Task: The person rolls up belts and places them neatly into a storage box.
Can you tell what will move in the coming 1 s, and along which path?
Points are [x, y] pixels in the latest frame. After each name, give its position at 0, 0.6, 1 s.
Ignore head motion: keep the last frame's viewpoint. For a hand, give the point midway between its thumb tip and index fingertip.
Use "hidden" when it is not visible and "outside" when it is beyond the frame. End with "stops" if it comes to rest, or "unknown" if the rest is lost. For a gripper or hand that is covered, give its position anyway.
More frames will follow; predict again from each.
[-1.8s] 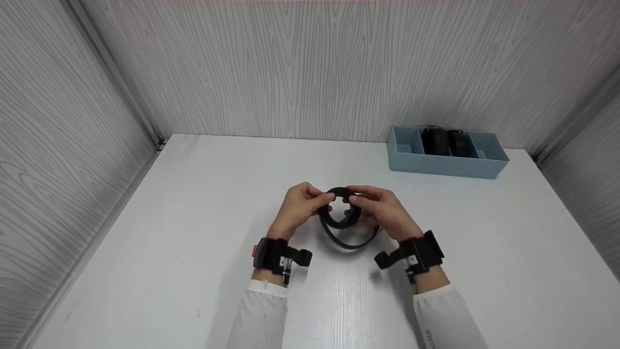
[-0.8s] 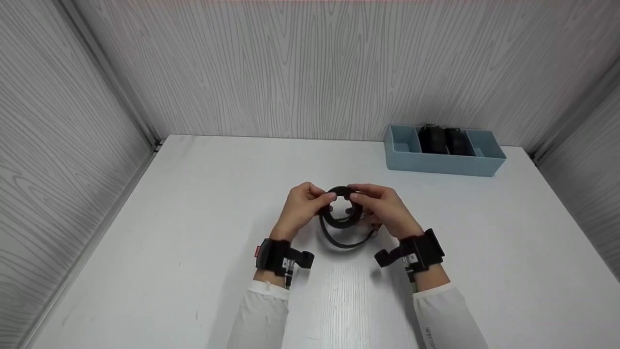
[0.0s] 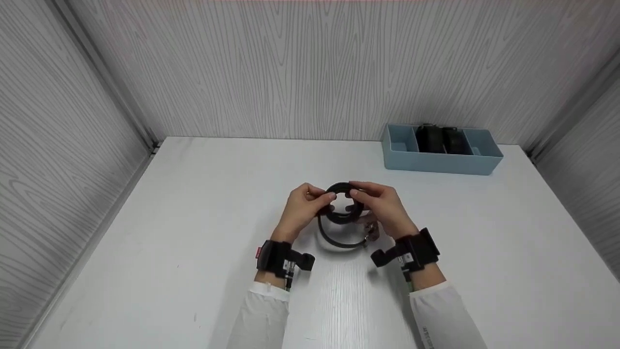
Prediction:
black belt with silver buckle: [343, 207] [341, 220] [341, 213]

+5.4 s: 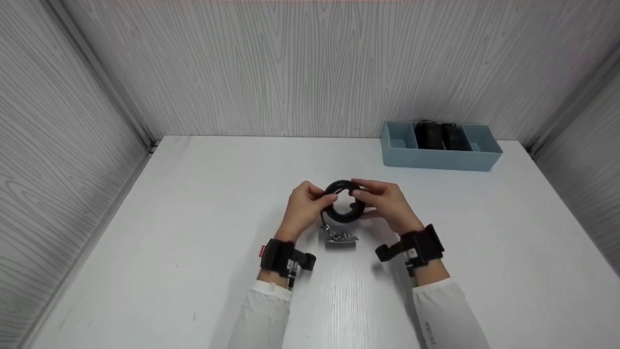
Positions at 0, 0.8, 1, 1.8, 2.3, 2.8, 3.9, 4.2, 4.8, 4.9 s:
black belt with silver buckle: [343, 205] [342, 208] [342, 203] [343, 208] [344, 191] [342, 186] [340, 216] [342, 213] [396, 143] [405, 131]
left hand: [326, 191] [326, 191] [325, 191] [328, 192] [328, 180] [327, 181] [328, 198] [331, 193] [311, 168] [313, 170]
right hand: [348, 181] [347, 183] [349, 179] [346, 186] [354, 172] [353, 170] [337, 196] [340, 194] [400, 127] [410, 115]

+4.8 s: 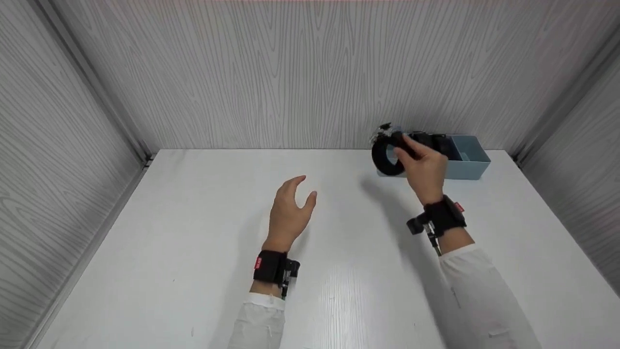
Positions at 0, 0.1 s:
black belt with silver buckle: [390, 153] [398, 142]
right hand: [393, 138] [403, 127]

